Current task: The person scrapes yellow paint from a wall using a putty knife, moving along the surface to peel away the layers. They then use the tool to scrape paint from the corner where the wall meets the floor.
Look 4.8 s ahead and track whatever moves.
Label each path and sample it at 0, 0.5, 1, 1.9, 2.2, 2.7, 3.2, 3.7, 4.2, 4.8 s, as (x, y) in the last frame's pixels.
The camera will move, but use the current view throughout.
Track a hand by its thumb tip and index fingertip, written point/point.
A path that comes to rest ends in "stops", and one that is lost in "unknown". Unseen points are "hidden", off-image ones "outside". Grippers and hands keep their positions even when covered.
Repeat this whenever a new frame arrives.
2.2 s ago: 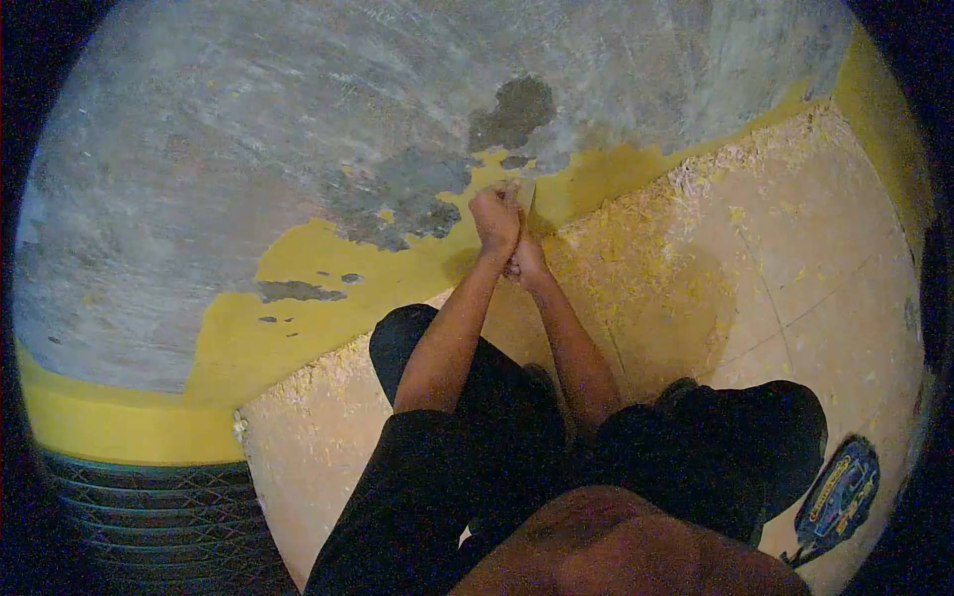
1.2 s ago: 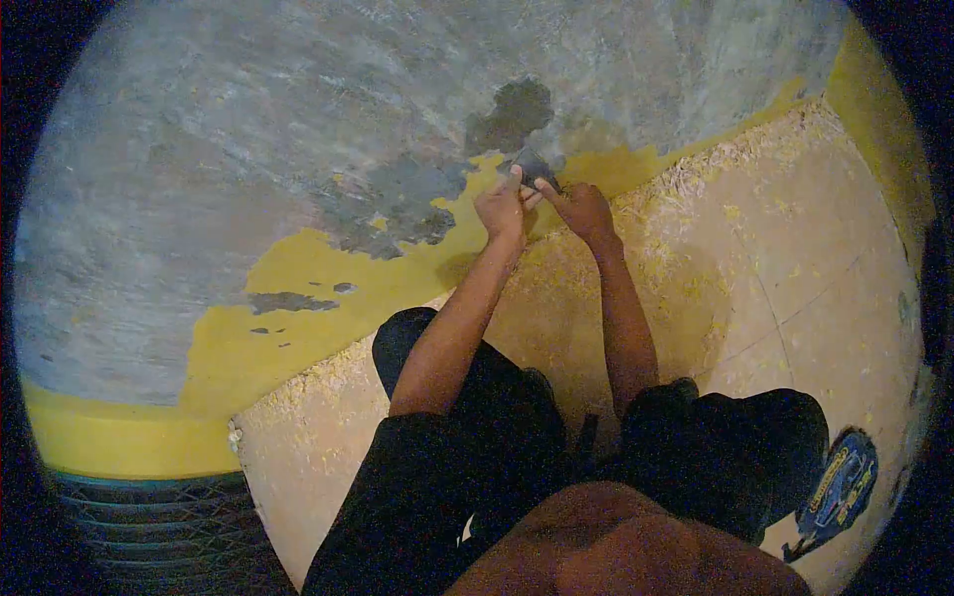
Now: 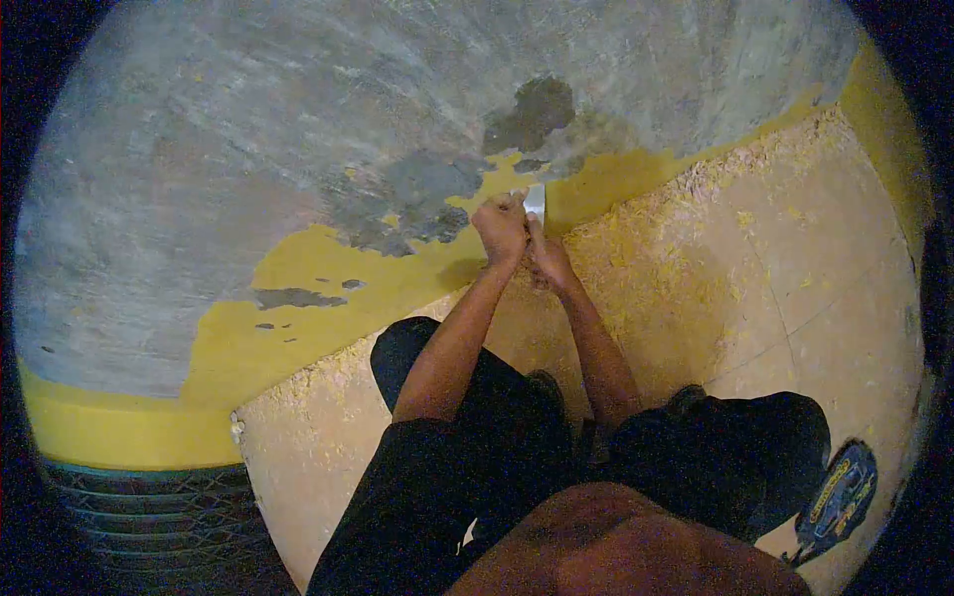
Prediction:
metal putty knife: (535, 218) (550, 202) (563, 204) (513, 227) (520, 225) (528, 223) (555, 206) (540, 211) (511, 229) (520, 225)
left hand: (524, 191)/(517, 209) (524, 188)/(529, 203) (523, 190)/(536, 198) (514, 199)/(498, 211) (515, 201)/(506, 216) (513, 200)/(510, 212) (521, 193)/(526, 208) (517, 196)/(524, 210) (509, 201)/(496, 210) (504, 203)/(500, 217)
right hand: (528, 218)/(528, 231) (550, 209)/(555, 203) (551, 210)/(582, 218) (501, 238)/(486, 257) (516, 220)/(501, 253) (528, 214)/(533, 245) (540, 212)/(571, 224) (532, 224)/(549, 239) (502, 236)/(487, 258) (515, 225)/(513, 259)

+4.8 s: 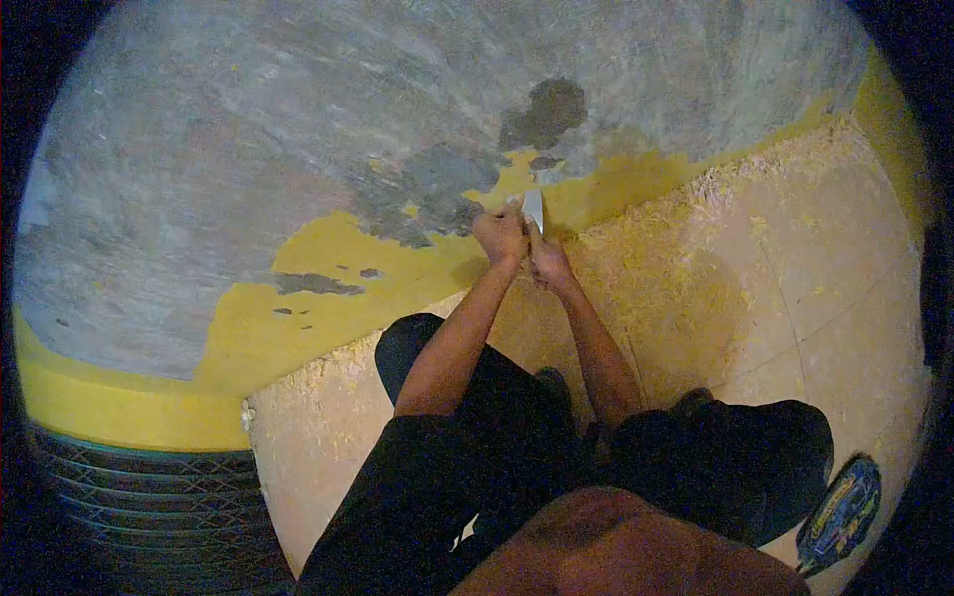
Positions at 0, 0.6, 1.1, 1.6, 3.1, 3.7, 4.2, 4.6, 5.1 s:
metal putty knife: (535, 221) (552, 207) (553, 206) (527, 209) (507, 227) (523, 223) (537, 215) (537, 199) (520, 214)
left hand: (519, 198)/(516, 212) (521, 196)/(532, 209) (517, 194)/(534, 202) (506, 193)/(508, 202) (494, 203)/(491, 216) (500, 204)/(502, 217) (505, 203)/(513, 210) (502, 198)/(517, 203) (507, 196)/(503, 207)
right hand: (530, 221)/(528, 254) (545, 210)/(575, 229) (544, 211)/(580, 227) (530, 226)/(519, 217) (497, 236)/(483, 255) (520, 223)/(536, 253) (531, 219)/(555, 225) (526, 204)/(563, 202) (524, 225)/(509, 238)

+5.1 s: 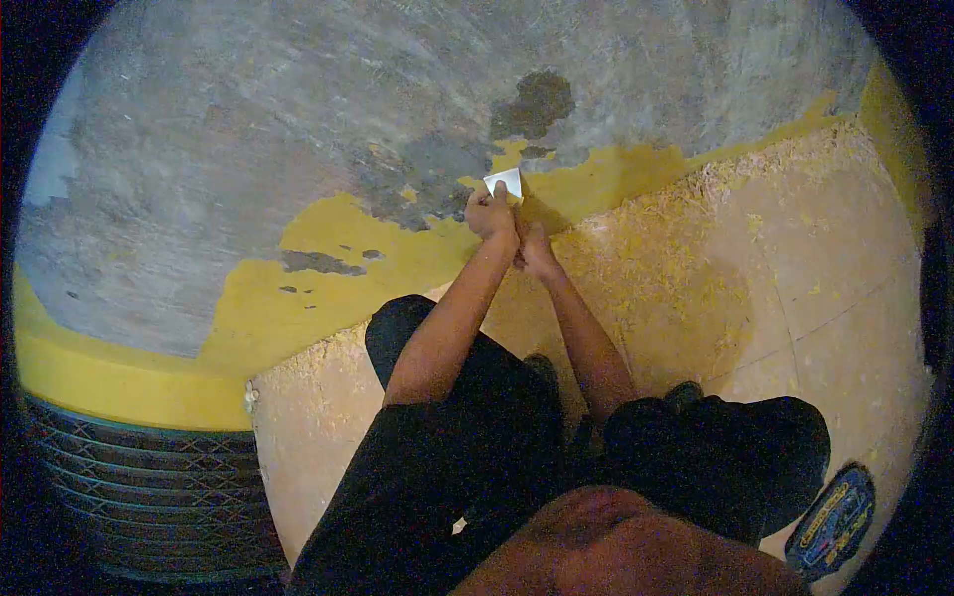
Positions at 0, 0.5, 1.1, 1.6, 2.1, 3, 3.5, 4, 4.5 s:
metal putty knife: (511, 200) (496, 215) (481, 211) (492, 214) (501, 202) (488, 206) (503, 194) stops
left hand: (500, 183)/(496, 193) (488, 190)/(481, 195) (486, 186)/(479, 187) (485, 186)/(480, 202) (487, 184)/(486, 204) (487, 178)/(478, 183) (496, 172)/(490, 189) stops
right hand: (514, 209)/(500, 222) (490, 226)/(466, 235) (482, 218)/(453, 227) (485, 215)/(477, 243) (497, 199)/(502, 233) (486, 206)/(467, 226) (502, 191)/(501, 230) (494, 195)/(482, 225) (504, 189)/(492, 223)

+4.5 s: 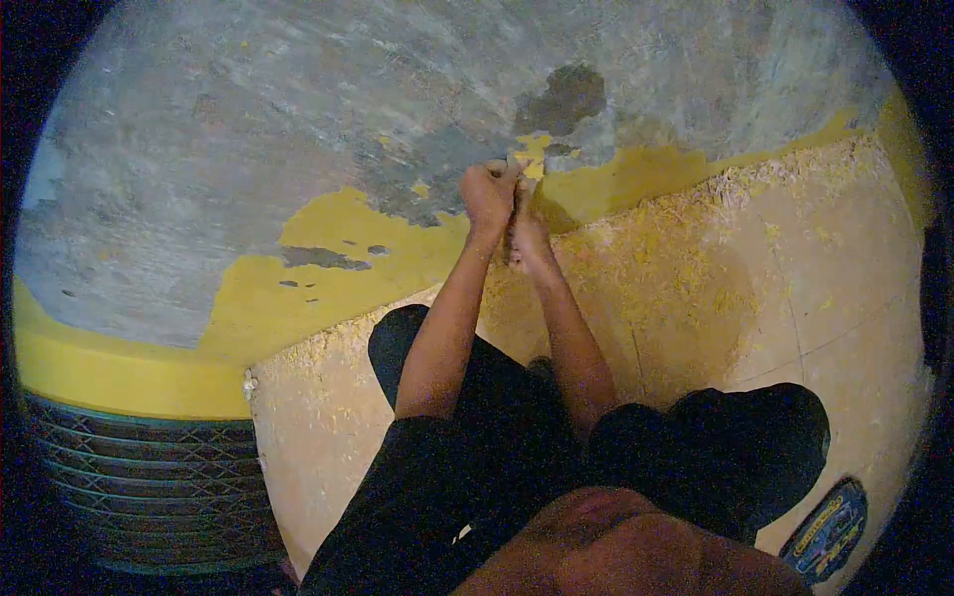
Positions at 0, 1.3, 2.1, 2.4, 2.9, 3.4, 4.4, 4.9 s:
metal putty knife: (526, 195) (538, 175) (563, 164) (550, 169) (536, 169) (555, 125) (543, 190) (561, 163)
left hand: (522, 164)/(512, 182) (532, 148)/(520, 174) (539, 144)/(545, 167) (530, 146)/(532, 165) (534, 137)/(523, 159) (526, 102)/(530, 126) (538, 165)/(526, 179) (538, 139)/(532, 166)
right hand: (525, 188)/(510, 224) (535, 174)/(527, 215) (555, 159)/(578, 191) (543, 167)/(542, 188) (530, 169)/(526, 217) (546, 130)/(574, 170) (540, 190)/(536, 227) (554, 157)/(558, 198)

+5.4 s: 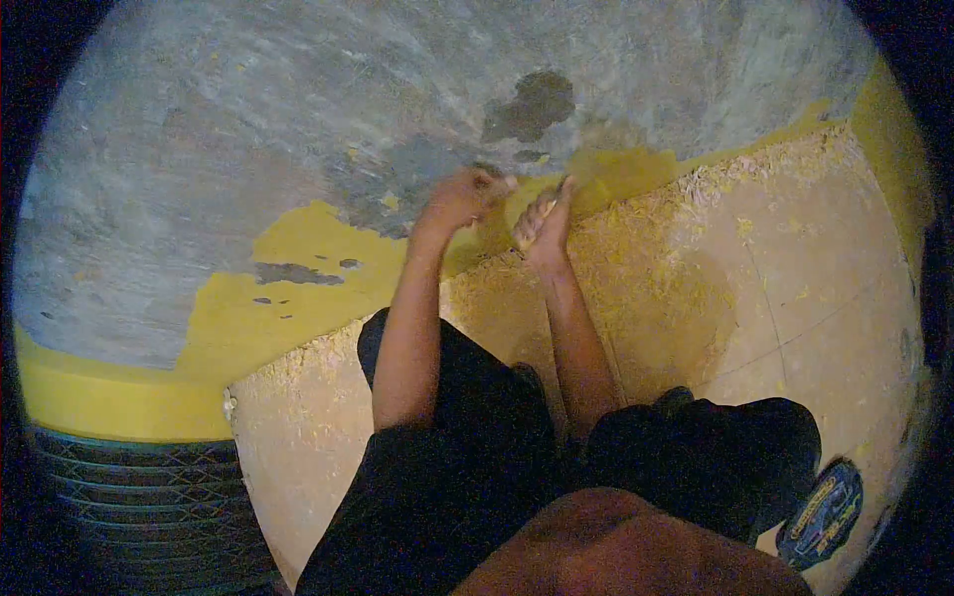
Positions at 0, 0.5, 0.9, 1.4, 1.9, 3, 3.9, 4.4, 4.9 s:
metal putty knife: (549, 201) (541, 203) (569, 148) (533, 233) (601, 196) (633, 201) (643, 176) (659, 173) (662, 171)
left hand: (510, 173)/(499, 186) (535, 178)/(524, 183) (571, 130)/(566, 136) (544, 212)/(532, 208) (606, 179)/(598, 177) (632, 183)/(624, 186) (646, 166)/(648, 156) (666, 167)/(661, 161) (672, 162)/(663, 160)
right hand: (568, 180)/(545, 213) (541, 200)/(527, 230) (584, 141)/(566, 176) (524, 230)/(498, 233) (594, 214)/(571, 204) (630, 208)/(611, 197) (644, 184)/(640, 190) (654, 178)/(655, 192) (650, 177)/(648, 183)

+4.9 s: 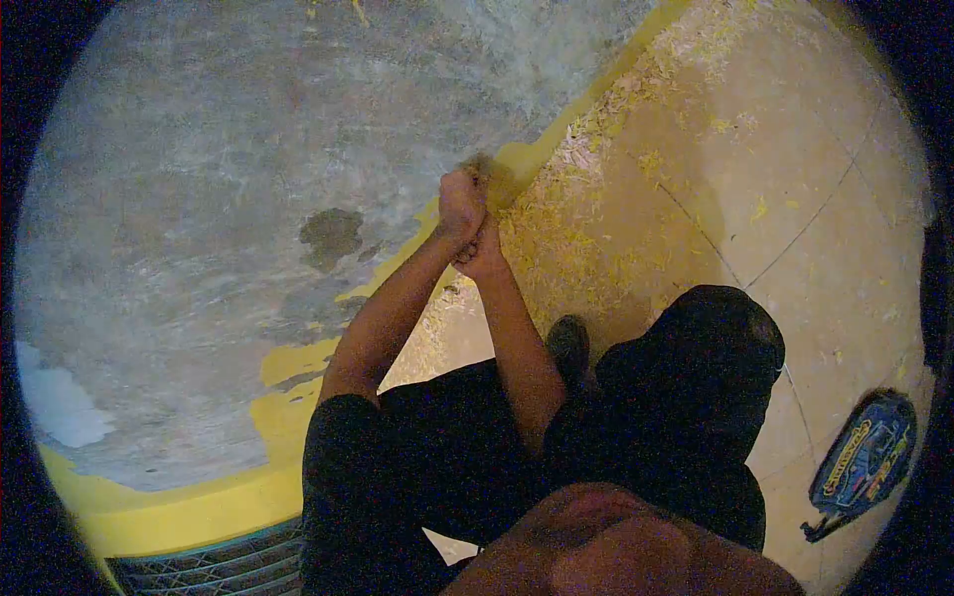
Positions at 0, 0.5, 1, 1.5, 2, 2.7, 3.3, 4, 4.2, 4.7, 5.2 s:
metal putty knife: (483, 191) (486, 193) (484, 194) (486, 199) (493, 195) (553, 130) (460, 232) (438, 232) (437, 232) (440, 232) (455, 235)
left hand: (486, 176)/(483, 175) (484, 180)/(482, 178) (483, 182)/(482, 178) (484, 186)/(482, 183) (490, 178)/(488, 178) (554, 113)/(548, 115) (454, 217)/(451, 221) (434, 221)/(437, 213) (436, 218)/(437, 215) (437, 215)/(438, 220) (442, 219)/(441, 221)
right hand: (477, 202)/(468, 217) (481, 204)/(479, 229) (481, 206)/(472, 229) (484, 212)/(476, 231) (492, 215)/(490, 232) (550, 156)/(540, 153) (465, 236)/(464, 265) (435, 246)/(423, 262) (429, 245)/(421, 266) (439, 245)/(430, 264) (463, 232)/(472, 264)

